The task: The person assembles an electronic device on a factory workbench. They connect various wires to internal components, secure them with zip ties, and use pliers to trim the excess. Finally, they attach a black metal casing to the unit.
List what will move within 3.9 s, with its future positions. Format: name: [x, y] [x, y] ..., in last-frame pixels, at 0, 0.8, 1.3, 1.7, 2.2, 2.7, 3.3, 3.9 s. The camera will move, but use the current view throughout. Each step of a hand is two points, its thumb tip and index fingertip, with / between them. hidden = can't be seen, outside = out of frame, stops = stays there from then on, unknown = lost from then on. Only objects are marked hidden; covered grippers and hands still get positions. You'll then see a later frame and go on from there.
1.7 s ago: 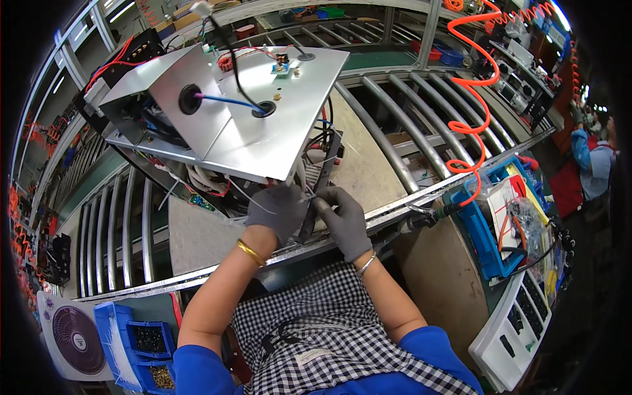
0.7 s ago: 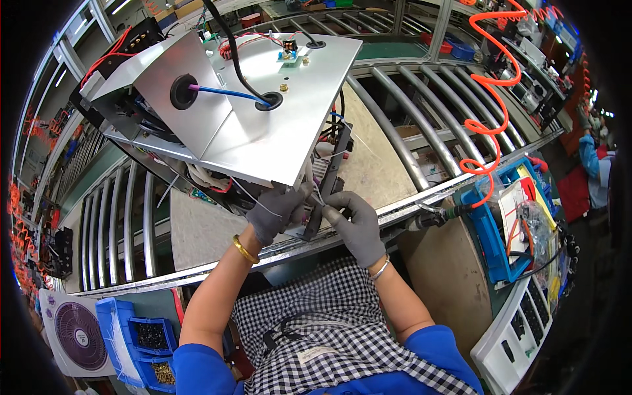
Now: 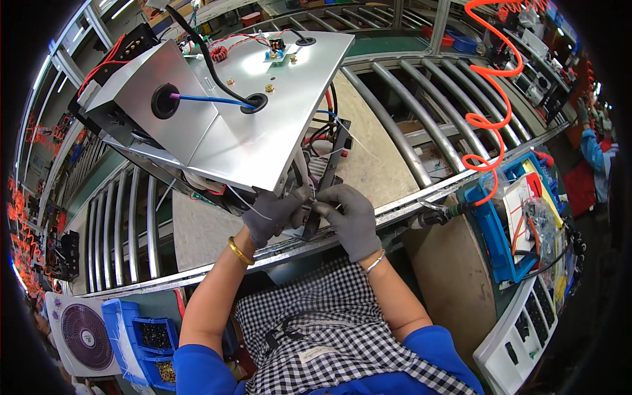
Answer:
left hand: [308, 190]/[305, 210] [318, 199]/[310, 208] [316, 197]/[291, 184] [307, 198]/[295, 181] [302, 195]/[292, 174] [298, 196]/[290, 174] [308, 195]/[299, 169] [301, 212]/[287, 185]
right hand: [320, 207]/[323, 197] [323, 213]/[324, 207] [330, 215]/[329, 211] [336, 183]/[327, 183] [339, 174]/[326, 172] [323, 161]/[320, 156] [314, 170]/[311, 143] [310, 169]/[314, 150]

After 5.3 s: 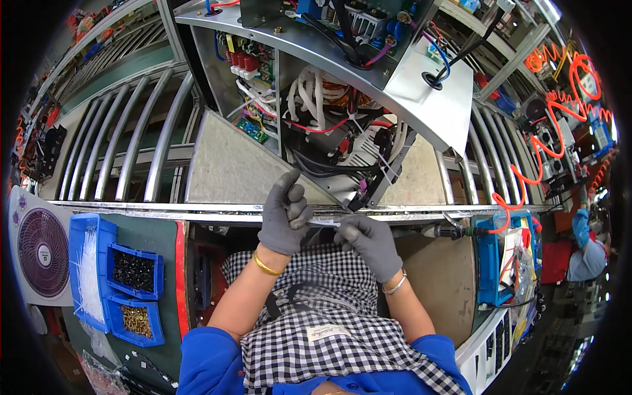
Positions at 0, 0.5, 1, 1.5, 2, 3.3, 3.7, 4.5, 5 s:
white zip tie: [324, 224] [395, 161] [359, 170] [327, 179] [328, 176] [337, 175] [328, 182] [331, 181] [320, 187]
bunch of white zip ties and offcuts: [304, 235] [310, 227] [311, 231] [331, 230] [329, 226] [334, 236] [338, 234] [340, 234] [328, 238]
left hand: [283, 177]/[297, 173] [318, 164]/[324, 182] [329, 177]/[336, 191] [342, 179]/[353, 186] [342, 178]/[349, 188] [323, 175]/[329, 182] [325, 175]/[331, 182] [326, 177]/[331, 183] [328, 179]/[336, 193]
right hand: [347, 225]/[339, 225] [403, 167]/[404, 162] [352, 154]/[356, 145] [374, 145]/[373, 141] [358, 157]/[364, 153] [346, 184]/[348, 176] [338, 184]/[344, 177] [336, 185]/[341, 178] [346, 190]/[339, 183]

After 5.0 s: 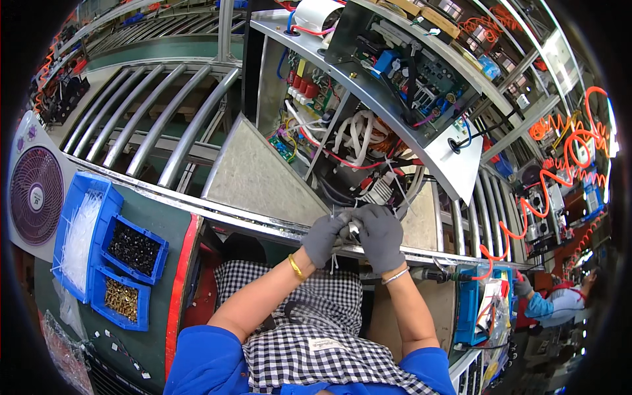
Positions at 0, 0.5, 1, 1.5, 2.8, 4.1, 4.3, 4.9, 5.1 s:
orange-handled cutting pliers: hidden hidden hidden hidden [386, 256] [398, 194] [390, 197] [329, 128] [318, 129]
white zip tie: [337, 215] [342, 218] [339, 217] [349, 219] [349, 219] [349, 219] [349, 219] hidden hidden
bunch of white zip ties and offcuts: [334, 262] [314, 254] [311, 250] [308, 247] hidden [365, 203] [326, 173] [301, 131] [295, 127]
left hand: [345, 210]/[349, 224] [338, 199]/[337, 211] [337, 201]/[337, 213] [323, 196]/[317, 214] [381, 266]/[378, 258] [374, 200]/[385, 185] [349, 171]/[351, 162] [304, 130]/[305, 122] [304, 124]/[307, 118]
right hand: [359, 222]/[355, 215] [366, 199]/[365, 196] [345, 230]/[346, 225] [384, 259]/[387, 253] [397, 270]/[397, 249] [398, 204]/[406, 178] [398, 219]/[401, 187] [348, 122]/[340, 101] [336, 117]/[335, 101]

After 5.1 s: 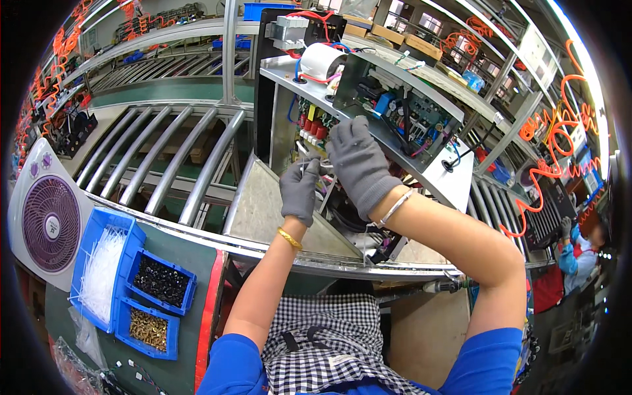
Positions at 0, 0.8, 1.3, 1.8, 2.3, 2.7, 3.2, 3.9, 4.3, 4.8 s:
orange-handled cutting pliers: [330, 166] [356, 242] [385, 239] [406, 238] [413, 244] [414, 244] [408, 242] [412, 232] [410, 234] [432, 221]
bunch of white zip ties and offcuts: [308, 166] [294, 197] [320, 216] [345, 234] [364, 240] [379, 245] [395, 250] hidden hidden [437, 223]
left hand: [316, 162]/[318, 157] [308, 193]/[313, 191] [347, 259]/[364, 250] [350, 239]/[359, 232] [389, 253]/[407, 245] [386, 253]/[400, 246] [388, 246]/[402, 240] [409, 222]/[416, 209] [406, 223]/[407, 216] [431, 218]/[443, 206]
right hand: [345, 154]/[343, 140] [374, 241]/[362, 226] [397, 236]/[384, 225] [414, 247]/[417, 228] [416, 250]/[422, 231] [416, 250]/[420, 233] [410, 247]/[414, 230] [411, 235]/[419, 217] [405, 236]/[410, 222] [428, 225]/[445, 208]

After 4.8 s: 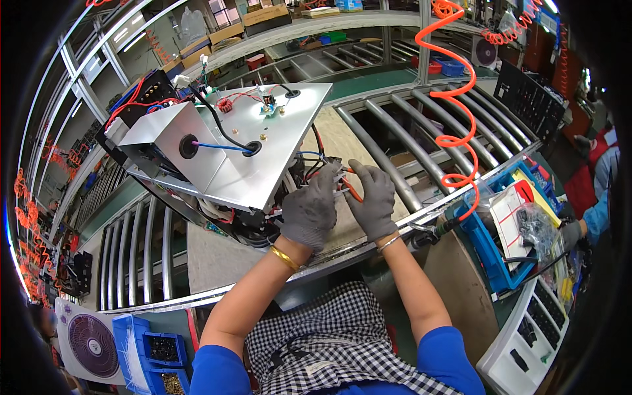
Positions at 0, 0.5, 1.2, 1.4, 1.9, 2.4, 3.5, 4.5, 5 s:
orange-handled cutting pliers: [348, 185] [351, 192] [375, 200] [381, 202] [374, 94] [220, 41] [207, 93] [161, 104] [153, 123]
bunch of white zip ties and offcuts: [339, 191] [356, 176] hidden hidden hidden [97, 181] hidden [100, 74] [108, 86]
left hand: [329, 189]/[332, 169] [339, 183]/[344, 168] [403, 171]/[410, 137] [384, 231]/[405, 202] [192, 239]/[192, 247] [100, 165]/[102, 161] [189, 110]/[193, 108] [103, 70]/[112, 71] [140, 143]/[142, 139]
right hand: [348, 190]/[352, 162] [334, 193]/[340, 170] [359, 229]/[360, 218] [368, 220]/[374, 204] [357, 108]/[361, 89] [225, 54]/[216, 34] [214, 91]/[207, 94] [175, 91]/[159, 96] [159, 113]/[154, 118]

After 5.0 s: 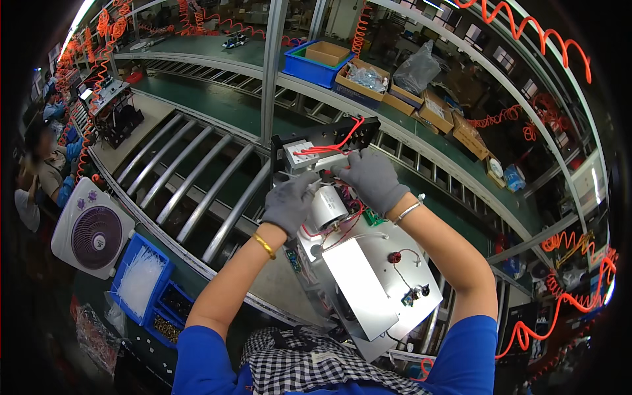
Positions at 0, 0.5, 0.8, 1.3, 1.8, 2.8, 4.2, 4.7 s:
open metal electronic chassis: [354, 247] [354, 247] [354, 247] [354, 247] [354, 247] [360, 242] [348, 245] [337, 247]
orange-handled cutting pliers: [336, 178] [357, 181] [436, 232] [469, 388] hidden hidden hidden hidden
bunch of white zip ties and offcuts: [341, 115] [337, 141] [335, 156] hidden hidden hidden hidden hidden
left hand: [312, 189]/[314, 178] [314, 175]/[310, 169] [348, 160]/[349, 158] [483, 264]/[504, 244] [305, 189]/[306, 165] [271, 316]/[270, 301] [305, 335]/[306, 332] [263, 315]/[267, 311]
right hand: [350, 180]/[339, 172] [370, 187]/[356, 174] [436, 246]/[440, 221] [461, 380]/[475, 374] [437, 389]/[442, 389] [404, 304]/[399, 303] [381, 309]/[376, 306] [354, 322]/[350, 317]

